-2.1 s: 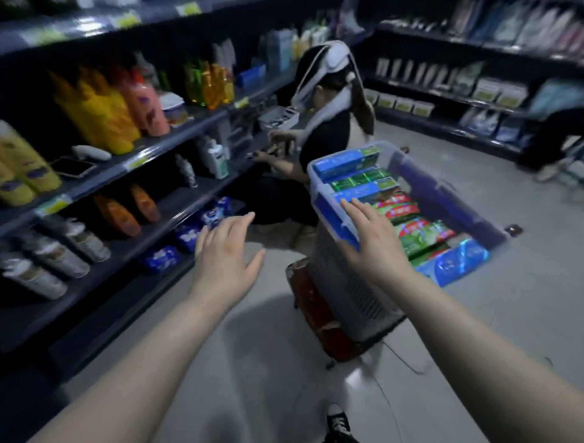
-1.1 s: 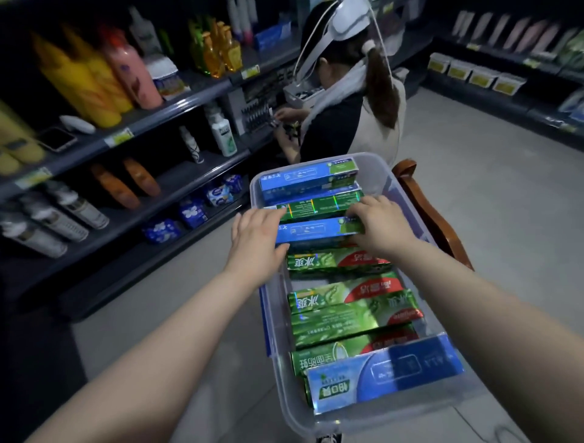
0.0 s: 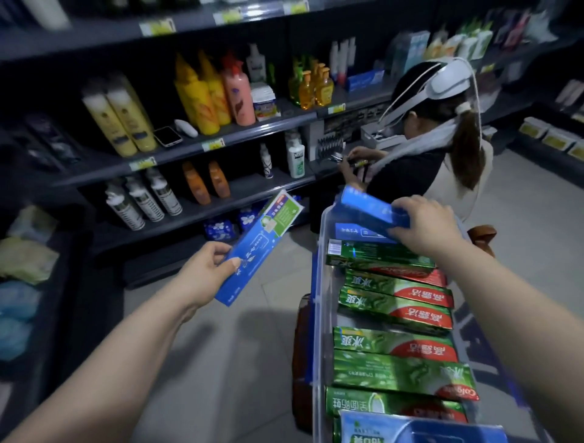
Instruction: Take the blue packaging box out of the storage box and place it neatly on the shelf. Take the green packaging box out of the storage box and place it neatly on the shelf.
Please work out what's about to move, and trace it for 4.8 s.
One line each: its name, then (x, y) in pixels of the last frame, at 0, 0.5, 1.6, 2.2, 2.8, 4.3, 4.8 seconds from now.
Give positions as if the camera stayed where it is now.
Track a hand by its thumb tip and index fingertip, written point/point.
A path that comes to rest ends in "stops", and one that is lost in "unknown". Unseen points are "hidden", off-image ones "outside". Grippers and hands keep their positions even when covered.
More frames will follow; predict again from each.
blue toothpaste box with green end: (258, 247) (26, 240) outside outside stops
blue toothpaste box with green end: (383, 213) (162, 190) outside outside outside stops
shiny blue toothpaste box: (420, 431) (420, 431) (420, 431) (420, 431) (420, 431) (420, 431) outside
left hand: (238, 259)/(235, 252) outside unknown
right hand: (389, 228)/(392, 206) (141, 195)/(146, 179) outside outside outside outside/(432, 417) outside/(432, 424)

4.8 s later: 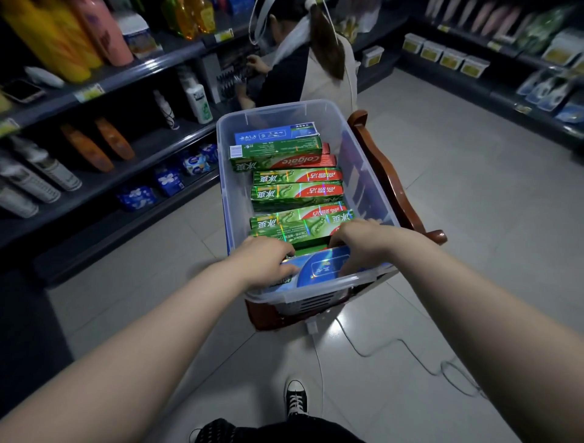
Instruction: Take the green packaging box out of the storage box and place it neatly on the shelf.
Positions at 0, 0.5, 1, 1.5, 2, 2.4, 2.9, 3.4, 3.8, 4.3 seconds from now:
shiny blue toothpaste box: (312, 269) (255, 178) (89, 179) outside hidden hidden hidden hidden hidden hidden
green Colgate toothpaste box: (303, 229) (292, 229) (218, 143) outside hidden hidden hidden hidden hidden hidden
left hand: (301, 265)/(294, 249) (243, 187)/(227, 190) (74, 199)/(69, 212) outside unknown
right hand: (333, 273)/(329, 252) (313, 244)/(304, 207) (205, 143)/(228, 117) outside unknown

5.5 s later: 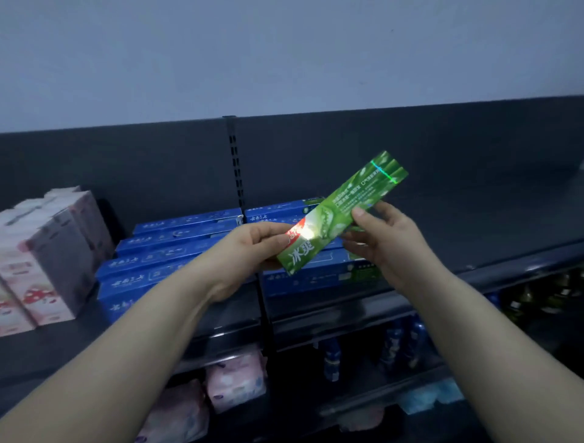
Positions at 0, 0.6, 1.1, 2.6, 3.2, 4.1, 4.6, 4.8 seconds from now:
green Colgate toothpaste box: (342, 213) (399, 183) (401, 200) (378, 204) (385, 195) (384, 203) stops
left hand: (289, 240)/(301, 234) (357, 195)/(356, 188) (371, 192)/(364, 166) (360, 189)/(349, 161) (364, 200)/(354, 174) outside unknown
right hand: (352, 210)/(353, 204) (422, 183)/(449, 173) (410, 199)/(402, 185) (388, 209)/(385, 195) (384, 199)/(378, 177) outside unknown

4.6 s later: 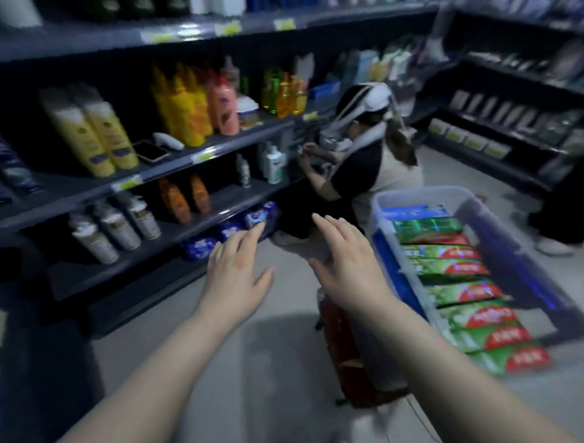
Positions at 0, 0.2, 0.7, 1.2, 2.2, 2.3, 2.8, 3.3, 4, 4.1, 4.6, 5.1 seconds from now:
green Colgate toothpaste box: (427, 227) (427, 227) (427, 227) (426, 230) (443, 213) (424, 207) (356, 195) (291, 165) hidden hidden hidden hidden
blue toothpaste box with green end: (415, 213) (415, 213) (415, 213) (415, 213) (415, 213) (415, 213) (409, 219) (381, 164) outside outside hidden hidden
left hand: (274, 267)/(259, 226) (368, 274)/(356, 233) (427, 271)/(423, 239) (412, 236)/(406, 215) (414, 194)/(410, 193) (392, 191)/(382, 191) (319, 195)/(317, 195) (240, 176)/(235, 176) unknown
right hand: (311, 261)/(316, 217) (411, 277)/(418, 238) (486, 281)/(496, 243) (444, 236)/(437, 218) (481, 224)/(468, 216) (469, 220)/(462, 207) (425, 223)/(420, 209) (401, 180)/(398, 150) outside outside unknown

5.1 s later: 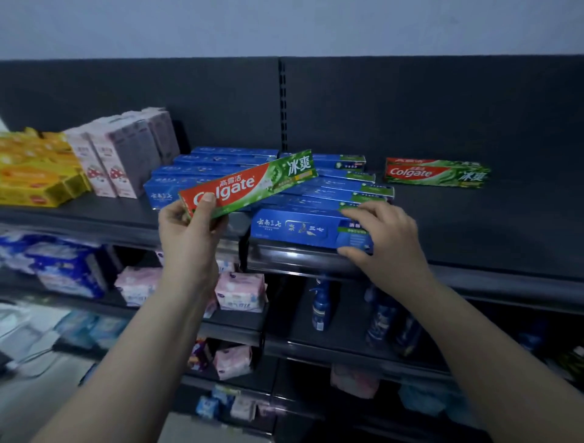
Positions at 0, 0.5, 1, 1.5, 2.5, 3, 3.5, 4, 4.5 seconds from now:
green Colgate toothpaste box: (248, 185) (371, 187) (482, 195) (396, 197) (421, 187) stops
blue toothpaste box with green end: (312, 229) (324, 206) stops
left hand: (208, 195)/(198, 198) (330, 162)/(323, 161) (471, 176)/(456, 152) (424, 182)/(416, 165) outside unknown
right hand: (339, 251)/(344, 212) (425, 203)/(460, 154) (546, 213)/(547, 172) (469, 187)/(453, 165) outside unknown

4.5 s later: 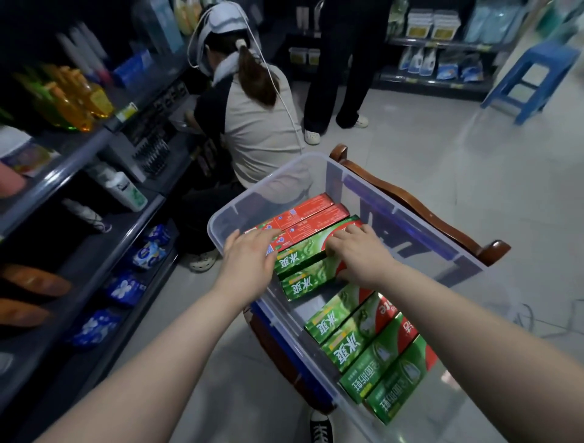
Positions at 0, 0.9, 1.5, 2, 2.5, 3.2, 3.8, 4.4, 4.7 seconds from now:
green Colgate toothpaste box: (315, 245) (313, 213) (252, 196) (122, 223) outside hidden hidden hidden hidden
green Colgate toothpaste box: (317, 275) (317, 275) (317, 247) (281, 213) outside hidden hidden hidden hidden
left hand: (272, 249)/(277, 225) (329, 256)/(299, 204) (247, 213)/(238, 197) (91, 251)/(92, 228) outside unknown
right hand: (336, 266)/(326, 250) (295, 210)/(320, 193) (310, 262)/(299, 240) (236, 209)/(221, 193) outside unknown

